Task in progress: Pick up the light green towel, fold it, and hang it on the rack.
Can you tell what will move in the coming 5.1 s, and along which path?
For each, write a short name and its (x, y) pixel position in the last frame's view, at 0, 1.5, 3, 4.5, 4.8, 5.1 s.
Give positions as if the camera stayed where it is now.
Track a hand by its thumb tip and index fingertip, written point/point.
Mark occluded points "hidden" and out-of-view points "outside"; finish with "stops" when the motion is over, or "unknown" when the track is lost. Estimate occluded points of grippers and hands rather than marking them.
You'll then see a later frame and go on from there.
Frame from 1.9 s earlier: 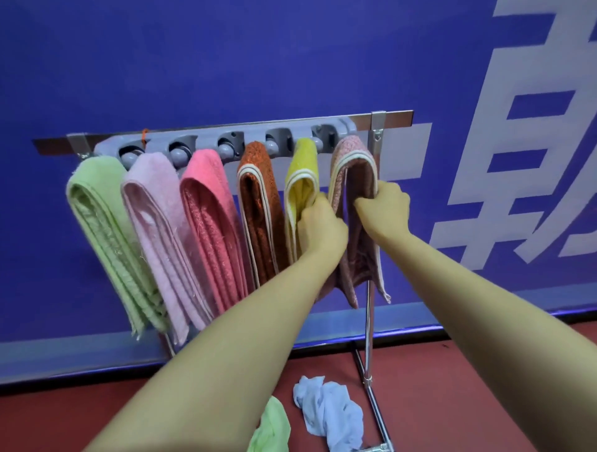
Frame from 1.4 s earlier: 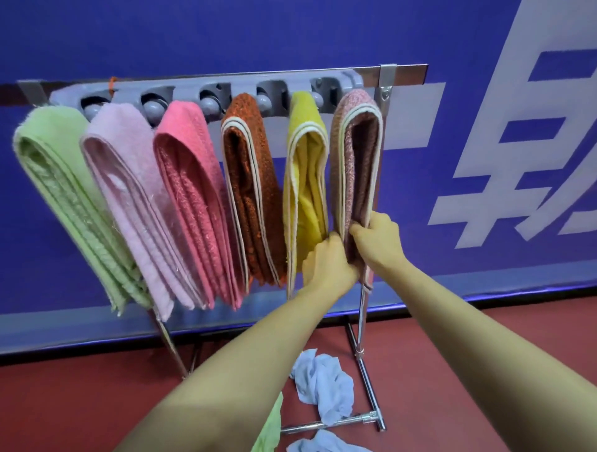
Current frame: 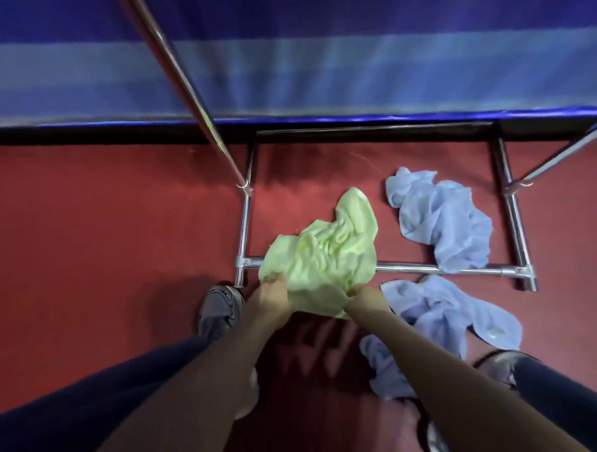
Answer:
plain light green towel: (325, 256) hidden hidden hidden hidden outside

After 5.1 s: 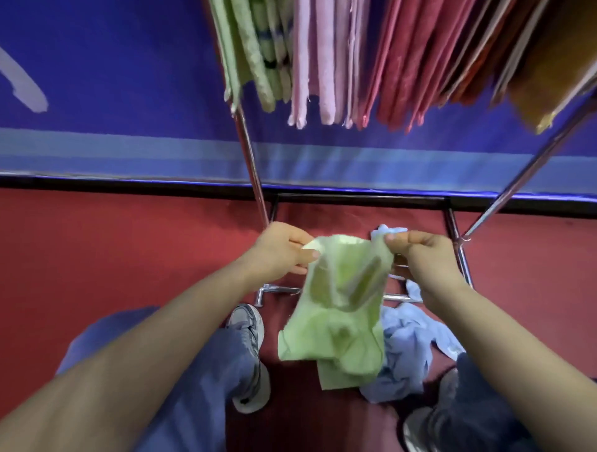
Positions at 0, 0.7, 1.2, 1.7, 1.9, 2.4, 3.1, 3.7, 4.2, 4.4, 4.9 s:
plain light green towel: (338, 312) (335, 314) (334, 316) (335, 305) (336, 295) (338, 284) (340, 283) (341, 287) (342, 334) (356, 341) (377, 359)
left hand: (314, 256)/(317, 253) (342, 252)/(354, 241) (343, 260)/(356, 244) (333, 238)/(350, 229) (323, 228)/(345, 208) (320, 212)/(331, 205) (316, 213)/(320, 212) (318, 217)/(322, 217) (317, 296)/(349, 289) (312, 257)/(352, 246) (288, 135)/(401, 126)
right hand: (385, 241)/(382, 247) (351, 251)/(355, 242) (367, 266)/(362, 240) (357, 262)/(361, 258) (368, 253)/(384, 255) (388, 243)/(386, 231) (392, 232)/(397, 231) (394, 218)/(400, 225) (415, 268)/(411, 268) (448, 240)/(448, 245) outside

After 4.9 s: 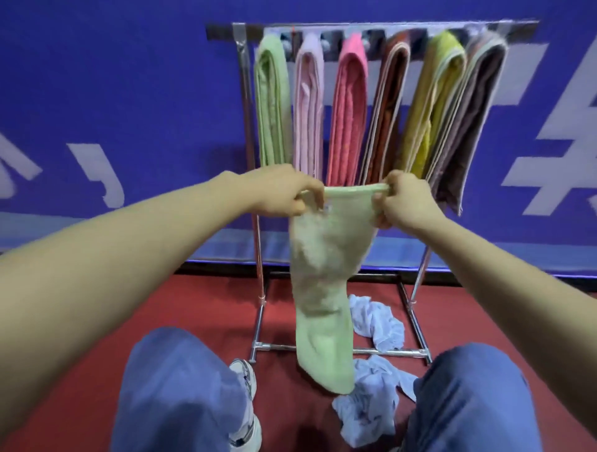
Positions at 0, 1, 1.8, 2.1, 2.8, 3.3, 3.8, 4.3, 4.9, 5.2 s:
plain light green towel: (325, 280) (328, 315) (318, 303) (322, 315) (319, 328) (321, 336) (324, 337) (325, 337) (325, 334) (326, 326)
left hand: (297, 206)/(323, 206) (326, 216)/(329, 219) (320, 223)/(332, 217) (322, 242)/(335, 233) (316, 253)/(332, 243) (319, 266)/(328, 252) (315, 264)/(325, 249) (313, 262)/(320, 250) (312, 253)/(321, 241) (309, 240)/(324, 242)
right hand: (383, 197)/(378, 198) (331, 218)/(338, 222) (355, 243)/(329, 227) (356, 230)/(334, 220) (343, 255)/(330, 232) (350, 256)/(352, 249) (350, 254)/(357, 252) (349, 255)/(343, 242) (355, 250)/(354, 246) (352, 243)/(352, 237)

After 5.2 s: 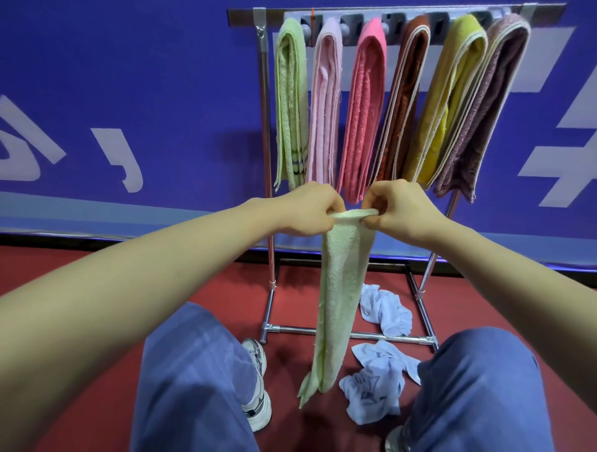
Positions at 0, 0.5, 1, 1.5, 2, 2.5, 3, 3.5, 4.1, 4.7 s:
plain light green towel: (339, 300) (337, 285) (349, 278) (353, 282) (334, 278) (340, 263) (330, 263) (338, 260) (334, 265) (334, 268)
left hand: (324, 218)/(339, 221) (331, 204)/(341, 210) (345, 199)/(351, 185) (343, 265)/(343, 266) (322, 247)/(326, 249) (338, 269)/(339, 272) (322, 238)/(328, 242) (339, 249)/(349, 261) (325, 239)/(334, 242) (338, 263)/(343, 262)
right hand: (367, 222)/(366, 216) (359, 213)/(370, 211) (359, 197)/(376, 193) (355, 209)/(360, 209) (332, 268)/(328, 273) (345, 240)/(338, 243) (334, 245)/(325, 253) (350, 232)/(337, 232) (338, 237)/(323, 247) (337, 256)/(328, 254)

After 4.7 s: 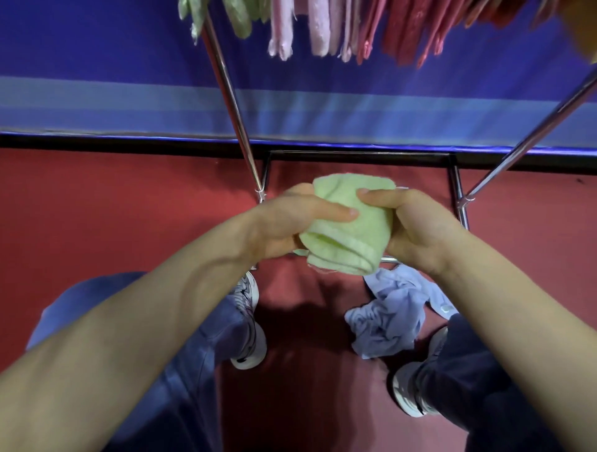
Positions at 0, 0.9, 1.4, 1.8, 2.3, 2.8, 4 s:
plain light green towel: (347, 226) (334, 225) (340, 229) (346, 235) (474, 305) (411, 374) (328, 273)
left hand: (356, 218)/(366, 210) (341, 194)/(334, 183) (312, 200)/(311, 185) (211, 152)/(216, 116) unknown
right hand: (354, 200)/(336, 192) (356, 216)/(335, 197) (403, 232)/(389, 225) outside/(592, 189) unknown

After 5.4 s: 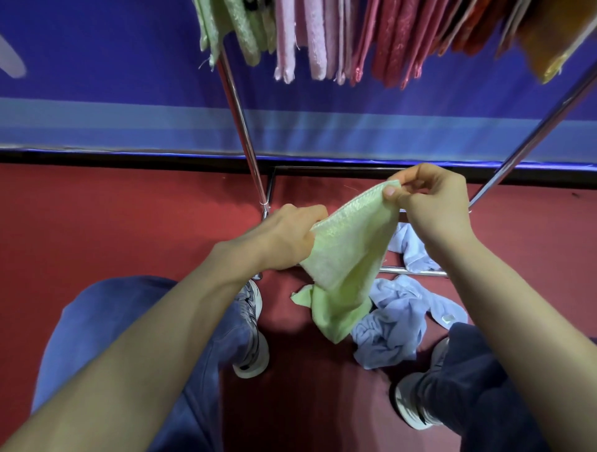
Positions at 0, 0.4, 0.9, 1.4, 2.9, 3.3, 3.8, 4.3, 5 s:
plain light green towel: (347, 261) (343, 264) (341, 277) (357, 314) outside outside outside outside outside
left hand: (304, 232)/(314, 231) (324, 251)/(311, 238) (324, 237)/(313, 240) (343, 180)/(364, 180) unknown
right hand: (386, 191)/(391, 187) (365, 198)/(367, 192) (364, 222)/(370, 218) (453, 154)/(475, 144) unknown

